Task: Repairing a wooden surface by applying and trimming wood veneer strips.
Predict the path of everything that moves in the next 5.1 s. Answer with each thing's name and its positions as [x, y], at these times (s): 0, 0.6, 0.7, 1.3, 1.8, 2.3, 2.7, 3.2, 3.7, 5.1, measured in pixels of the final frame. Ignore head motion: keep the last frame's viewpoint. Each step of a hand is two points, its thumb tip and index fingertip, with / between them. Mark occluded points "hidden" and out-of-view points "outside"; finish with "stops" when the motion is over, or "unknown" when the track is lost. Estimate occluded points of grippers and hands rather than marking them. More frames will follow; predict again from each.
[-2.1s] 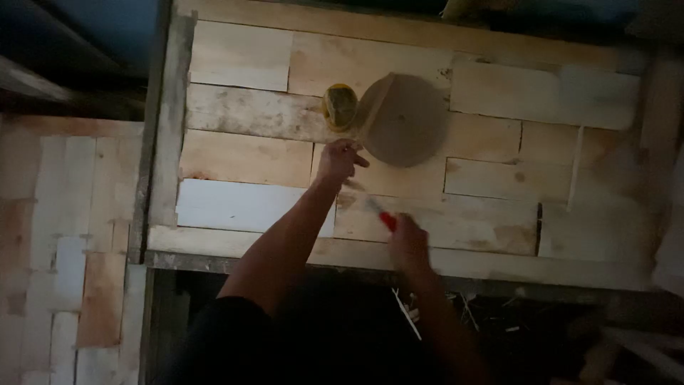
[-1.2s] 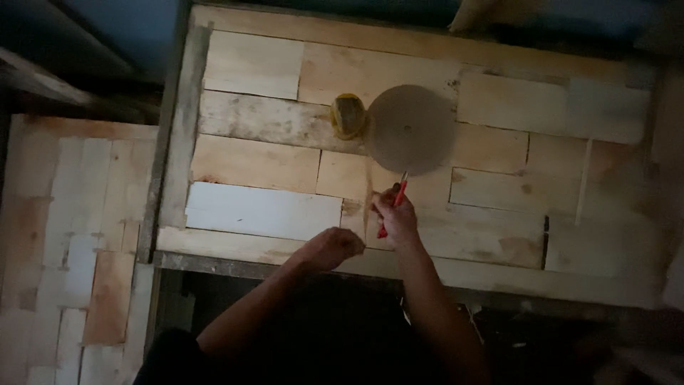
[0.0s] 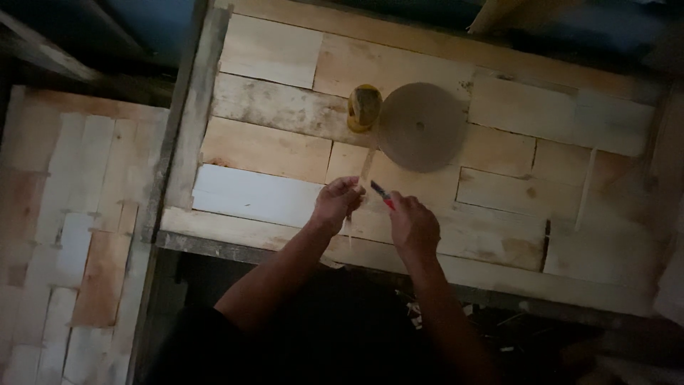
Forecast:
red utility knife: [387, 200] [371, 187] [373, 188] [397, 182] [405, 181] [468, 169] [419, 168] [408, 161] [418, 162] [437, 208]
large roll of brown veneer tape: [421, 126] [421, 126] [421, 126] [421, 126] [421, 126] [421, 126] [421, 127] [418, 129] [431, 131] [472, 158]
thin strip of veneer tape: [353, 214] [348, 225] [345, 229] [347, 220] [351, 217] [346, 215] [345, 233] [309, 245] [303, 242] [288, 242]
left hand: [356, 186]/[358, 181] [365, 184]/[352, 164] [363, 186]/[359, 159] [379, 172]/[379, 172] [385, 172]/[383, 172] [376, 183]/[374, 177] [362, 213]/[364, 190] [294, 214]/[293, 215] [287, 214]/[287, 214] [274, 221]/[275, 219]
right hand: [391, 212]/[397, 190] [380, 201]/[371, 173] [379, 202]/[372, 172] [398, 194]/[399, 162] [403, 190]/[412, 165] [460, 172]/[478, 148] [411, 175]/[425, 152] [402, 177]/[414, 151] [409, 178]/[422, 151] [428, 215]/[439, 200]

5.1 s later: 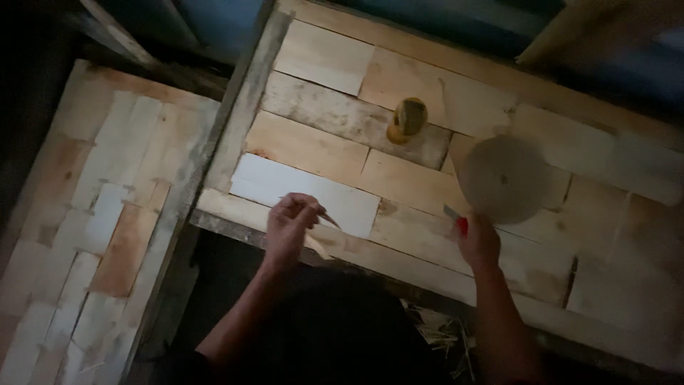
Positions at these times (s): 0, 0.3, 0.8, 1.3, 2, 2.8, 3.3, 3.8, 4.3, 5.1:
red utility knife: [462, 224] [461, 224] [472, 236] stops
yellow cup with sponge: [408, 120] [408, 120] [412, 122] [408, 119] [282, 128] stops
thin strip of veneer tape: [324, 229] [351, 246] [338, 248] [323, 247] [316, 243] [300, 215] [298, 173] [298, 157] [297, 162] [297, 143]
left hand: [314, 206]/[314, 205] [347, 231]/[346, 232] [329, 236]/[328, 237] [304, 236]/[304, 236] [296, 233]/[295, 234] [285, 179]/[286, 181] [278, 161]/[282, 169] [241, 147]/[234, 139] [276, 134]/[253, 135] [269, 129]/[251, 133]
right hand: [453, 229]/[466, 215] [449, 224]/[470, 208] [389, 146]/[428, 117] [387, 131]/[418, 107] [271, 145]/[284, 113] [298, 175]/[295, 173] [301, 174]/[305, 171] [282, 140]/[287, 147] [282, 142]/[286, 151] [300, 146]/[305, 149]

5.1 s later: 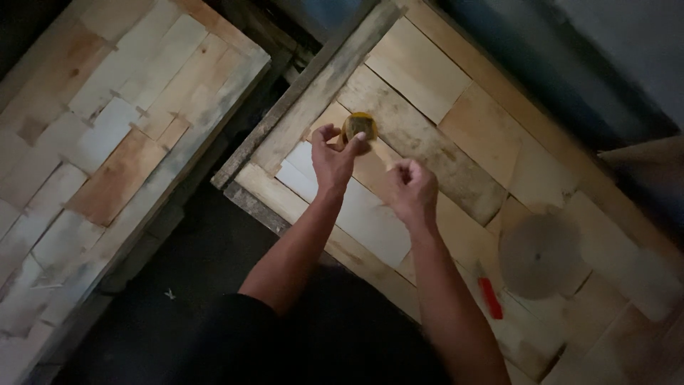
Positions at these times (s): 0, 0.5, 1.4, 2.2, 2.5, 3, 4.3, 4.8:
thin strip of veneer tape: [386, 159] [364, 148] [392, 162] [391, 185] [390, 184] [385, 186] [374, 157] [362, 192]
left hand: [361, 134]/[334, 126] [361, 141]/[332, 132] [361, 135]/[331, 128] [381, 170]/[366, 144] [377, 164]/[364, 142] [383, 178]/[373, 172] [310, 129]/[314, 119] [360, 143]/[324, 123]
right hand: [392, 166]/[394, 171] [363, 143]/[366, 150] [406, 181]/[405, 183] [400, 190]/[400, 194] [402, 194]/[401, 197] [393, 197]/[391, 188] [379, 162]/[381, 173] [361, 147]/[359, 160]

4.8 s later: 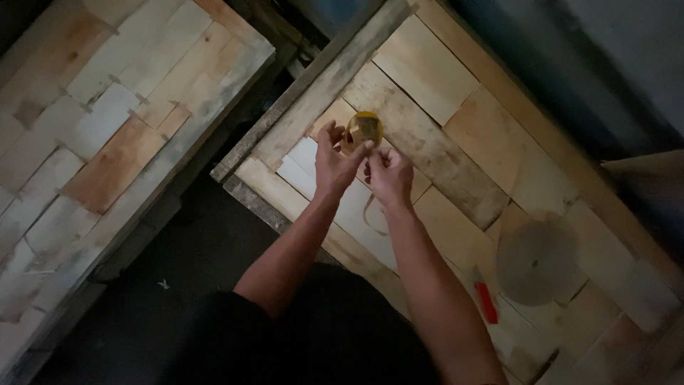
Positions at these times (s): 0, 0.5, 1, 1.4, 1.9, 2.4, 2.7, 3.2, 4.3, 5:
red utility knife: [484, 299] [484, 299] [484, 299] [484, 299] [484, 299] [484, 299] [484, 299] [482, 292] [496, 117] [526, 147]
thin strip of veneer tape: [370, 192] [387, 174] [377, 182] [379, 182] [412, 208] [420, 225] [423, 214] [411, 198] [457, 120] [462, 119]
left hand: [370, 143]/[333, 121] [366, 136]/[333, 120] [372, 150]/[328, 122] [364, 140]/[323, 121] [415, 200]/[413, 195] [436, 194]/[435, 199] [439, 170]/[436, 174] [453, 159]/[463, 135] [448, 138]/[454, 116] [458, 131]/[463, 113]
right hand: [370, 147]/[368, 160] [395, 182]/[396, 188] [374, 157]/[371, 165] [384, 180]/[383, 185] [419, 214]/[411, 214] [425, 223]/[420, 214] [432, 236]/[440, 225] [493, 305]/[496, 298] [493, 128]/[505, 113] [500, 122]/[515, 121]

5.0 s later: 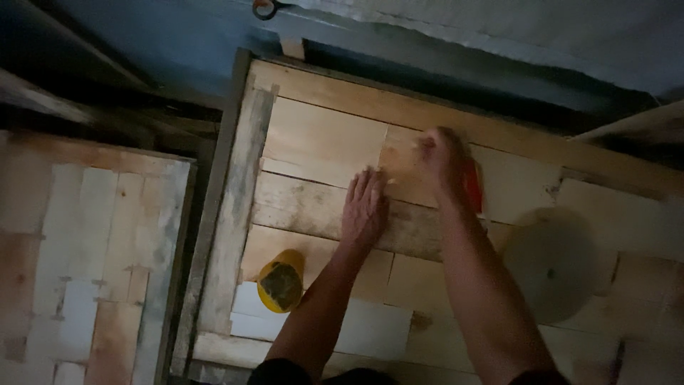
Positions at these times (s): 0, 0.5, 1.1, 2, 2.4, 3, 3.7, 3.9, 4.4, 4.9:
thin strip of veneer tape: [383, 179] [383, 178] [385, 179] [383, 176] [382, 179] [381, 178] [378, 174] [379, 173] [382, 239] [381, 231]
left hand: [384, 195]/[381, 172] [379, 193]/[378, 172] [381, 195]/[379, 174] [383, 197]/[378, 175] [383, 195]/[378, 175] [384, 193]/[381, 175] [385, 192]/[375, 170] [381, 194]/[374, 172] [418, 218]/[365, 161] [384, 157]/[378, 153]
right hand: [431, 150]/[449, 141] [395, 113]/[413, 120] [389, 114]/[407, 115] [381, 156]/[386, 116] [379, 153]/[381, 116] [385, 151]/[398, 113] [387, 171]/[388, 157] [385, 168]/[387, 166] [409, 178]/[412, 178] [413, 164]/[414, 164]

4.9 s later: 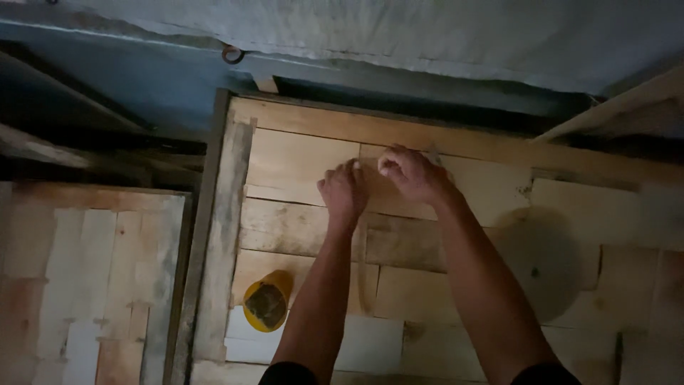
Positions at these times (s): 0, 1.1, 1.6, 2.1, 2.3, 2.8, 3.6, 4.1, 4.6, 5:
thin strip of veneer tape: [362, 235] [362, 216] [363, 216] [363, 215] [361, 217] [363, 217] [361, 217] stops
left hand: [358, 165]/[354, 161] [352, 156]/[352, 167] [358, 154]/[352, 164] [357, 154]/[350, 165] [357, 154]/[346, 164] [357, 147]/[348, 164] [360, 150]/[348, 163] [360, 146]/[347, 165] [357, 148]/[344, 165] [355, 158]/[346, 165]
right hand: [384, 168]/[385, 168] [359, 134]/[365, 130] [359, 130]/[364, 130] [358, 133]/[363, 131] [358, 133]/[361, 129] [359, 134]/[370, 123] [360, 134]/[377, 126] [358, 145]/[374, 129] [359, 132]/[376, 128] [378, 127]/[385, 125]

